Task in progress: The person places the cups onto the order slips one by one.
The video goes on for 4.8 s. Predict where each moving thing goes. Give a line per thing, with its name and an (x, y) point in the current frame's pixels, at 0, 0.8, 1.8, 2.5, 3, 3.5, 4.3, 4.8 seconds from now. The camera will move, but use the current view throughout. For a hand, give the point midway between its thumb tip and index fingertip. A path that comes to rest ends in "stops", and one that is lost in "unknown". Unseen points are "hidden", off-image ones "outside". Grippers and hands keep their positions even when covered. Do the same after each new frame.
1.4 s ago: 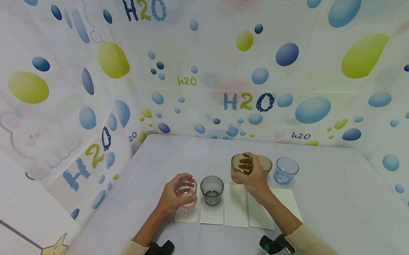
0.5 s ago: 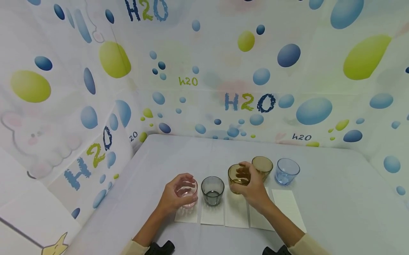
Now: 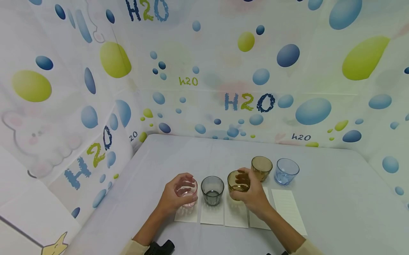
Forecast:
right hand: (229, 181) (228, 187) (228, 189) (228, 189) (228, 188) (236, 178) (248, 162) (251, 157)

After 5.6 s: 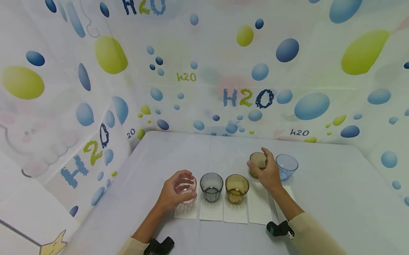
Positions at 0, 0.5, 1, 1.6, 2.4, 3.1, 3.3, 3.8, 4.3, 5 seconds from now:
amber glass cup: (259, 164) (259, 164) (259, 164) (259, 163) (259, 165) (259, 167) (259, 169) (260, 173) (262, 177) (261, 186)
right hand: (251, 154) (248, 154) (248, 156) (249, 156) (250, 158) (249, 161) (249, 162) (250, 166) (251, 171) (250, 180)

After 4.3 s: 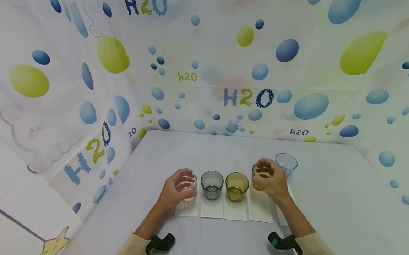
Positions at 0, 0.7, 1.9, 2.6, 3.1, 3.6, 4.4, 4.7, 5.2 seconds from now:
amber glass cup: (262, 176) (261, 184) (262, 190) stops
right hand: (251, 170) (250, 178) (251, 184) (251, 184) (251, 182) (258, 172) (267, 162) (266, 158) (268, 154)

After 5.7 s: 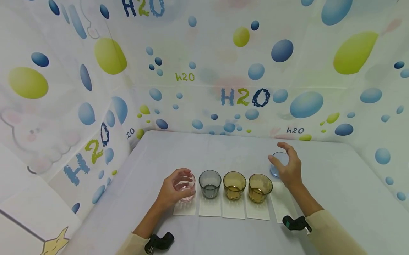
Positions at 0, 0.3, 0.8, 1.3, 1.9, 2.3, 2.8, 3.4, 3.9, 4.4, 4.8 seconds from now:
right hand: (269, 150) (270, 149) (269, 149) (273, 148) (271, 150) (268, 155) (268, 156) (268, 156) (266, 158) (268, 160) (268, 162)

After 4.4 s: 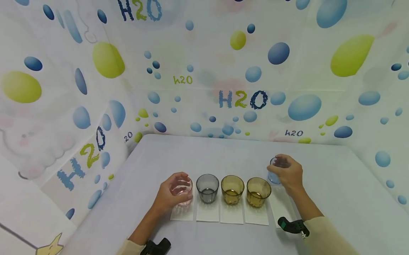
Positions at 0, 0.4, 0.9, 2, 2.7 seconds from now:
blue glass cup: (278, 170) (278, 172) (280, 177) (285, 188) (285, 192)
right hand: (267, 163) (267, 164) (267, 169) (272, 180) (271, 184)

